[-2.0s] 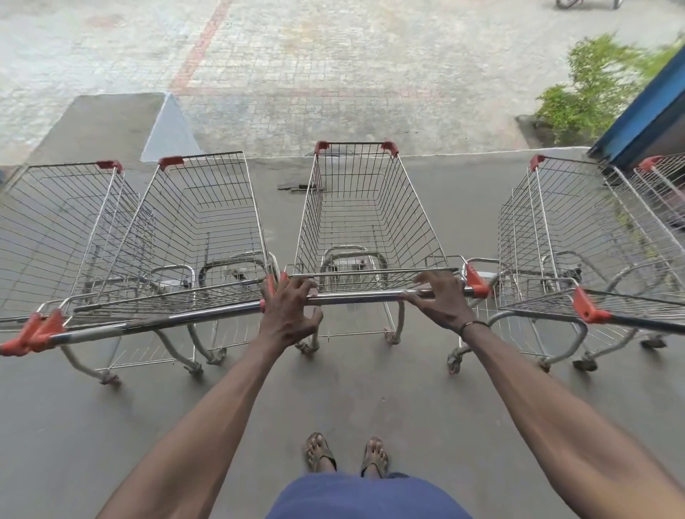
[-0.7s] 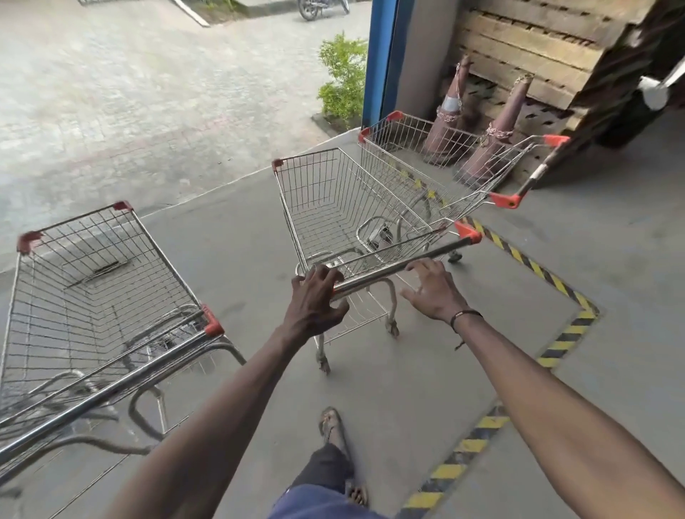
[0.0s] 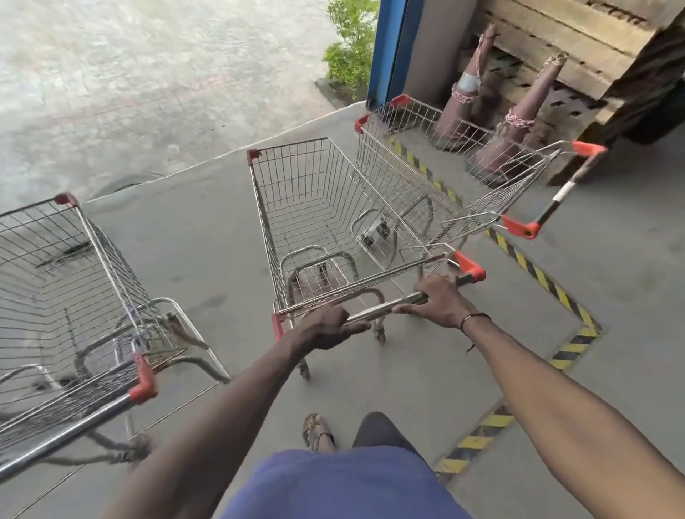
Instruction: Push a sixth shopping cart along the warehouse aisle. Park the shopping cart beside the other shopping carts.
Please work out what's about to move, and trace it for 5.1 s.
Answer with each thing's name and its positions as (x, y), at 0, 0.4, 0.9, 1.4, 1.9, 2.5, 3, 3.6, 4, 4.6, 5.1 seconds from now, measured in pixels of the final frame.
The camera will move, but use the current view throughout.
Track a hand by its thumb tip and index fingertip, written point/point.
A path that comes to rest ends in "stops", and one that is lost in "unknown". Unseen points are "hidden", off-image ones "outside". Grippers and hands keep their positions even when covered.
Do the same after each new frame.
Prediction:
wire shopping cart with one red front corner: (337, 241) (311, 218) (269, 208) (229, 221) (219, 234) (222, 243) (224, 242) (225, 247) (223, 248) (231, 240) (231, 240)
left hand: (368, 323)/(338, 335) (346, 290)/(314, 305) (287, 274)/(269, 285) (231, 306)/(216, 305) (192, 366)/(176, 339) (217, 349)/(195, 343) (238, 335)/(206, 360) (248, 338)/(211, 366) (247, 339)/(210, 367) (318, 269)/(301, 275) (520, 221)/(499, 226)
right hand: (394, 306)/(427, 304) (368, 274)/(399, 271) (319, 253)/(352, 251) (279, 265)/(315, 259) (271, 284)/(307, 272) (269, 303)/(309, 293) (268, 299)/(312, 295) (274, 303)/(317, 297) (276, 304)/(317, 299) (356, 256)/(364, 255) (552, 225)/(554, 231)

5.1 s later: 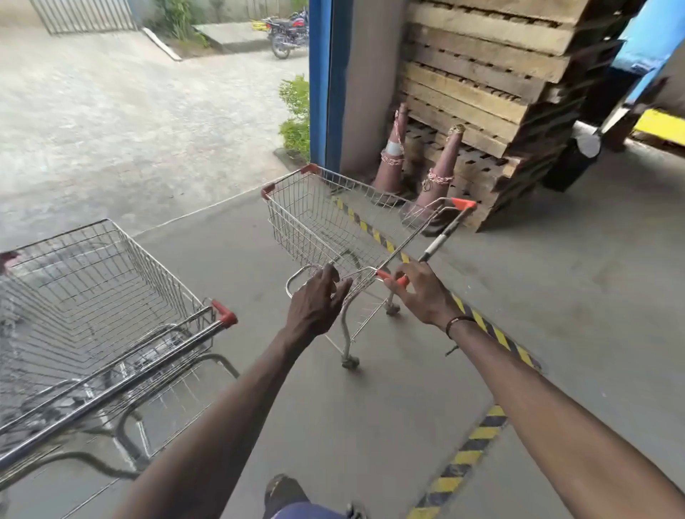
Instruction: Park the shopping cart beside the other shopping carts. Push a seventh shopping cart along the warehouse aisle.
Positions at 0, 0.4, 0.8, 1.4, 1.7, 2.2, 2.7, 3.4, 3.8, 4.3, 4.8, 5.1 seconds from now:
wire shopping cart with white-banded handle: (348, 225) (345, 231) (338, 240) (330, 246) (327, 244) (313, 244) (282, 243) (233, 223) (206, 216) (221, 219) (229, 224) (230, 229)
left hand: (349, 278)/(335, 284) (434, 250)/(418, 254) (450, 223)/(437, 227) (439, 231)/(420, 255) (432, 238)/(411, 268) (395, 249)/(399, 264) (340, 247)/(332, 270) (245, 230)/(245, 234) (221, 211)/(223, 230) (226, 213)/(226, 238) (240, 229)/(236, 247) (256, 239)/(248, 257)
right hand: (386, 279)/(397, 284) (455, 257)/(461, 262) (464, 217)/(469, 222) (448, 219)/(458, 223) (440, 223)/(453, 230) (422, 230)/(431, 237) (370, 229)/(384, 234) (291, 203)/(306, 213) (259, 191)/(274, 200) (266, 196)/(281, 209) (279, 210)/(295, 227) (291, 217)/(305, 229)

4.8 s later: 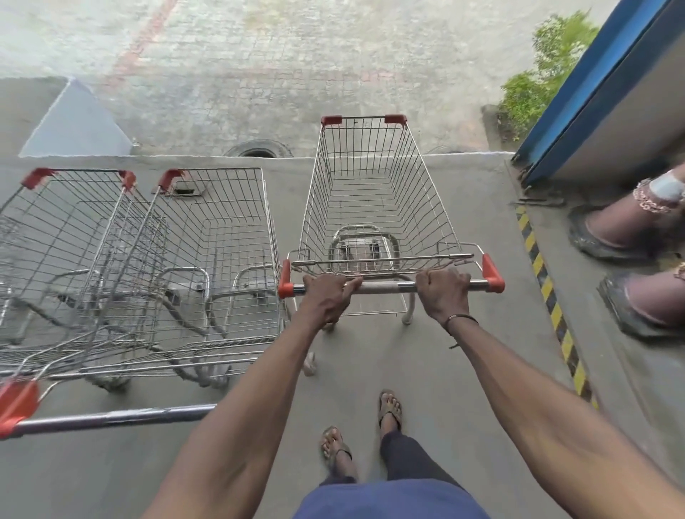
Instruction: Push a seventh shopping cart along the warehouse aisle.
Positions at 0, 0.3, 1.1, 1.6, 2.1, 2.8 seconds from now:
wire shopping cart with white-banded handle: (375, 209) (373, 224) (390, 273) (386, 287) (385, 294) (382, 308)
left hand: (359, 276)/(343, 295) (369, 305)/(349, 319) (380, 364)/(362, 374) (377, 382)/(358, 395) (380, 393)/(359, 414) (374, 408)/(355, 420)
right hand: (424, 273)/(433, 297) (434, 288)/(444, 310) (452, 341)/(458, 360) (450, 363)/(455, 368) (450, 368)/(458, 378) (448, 379)/(456, 395)

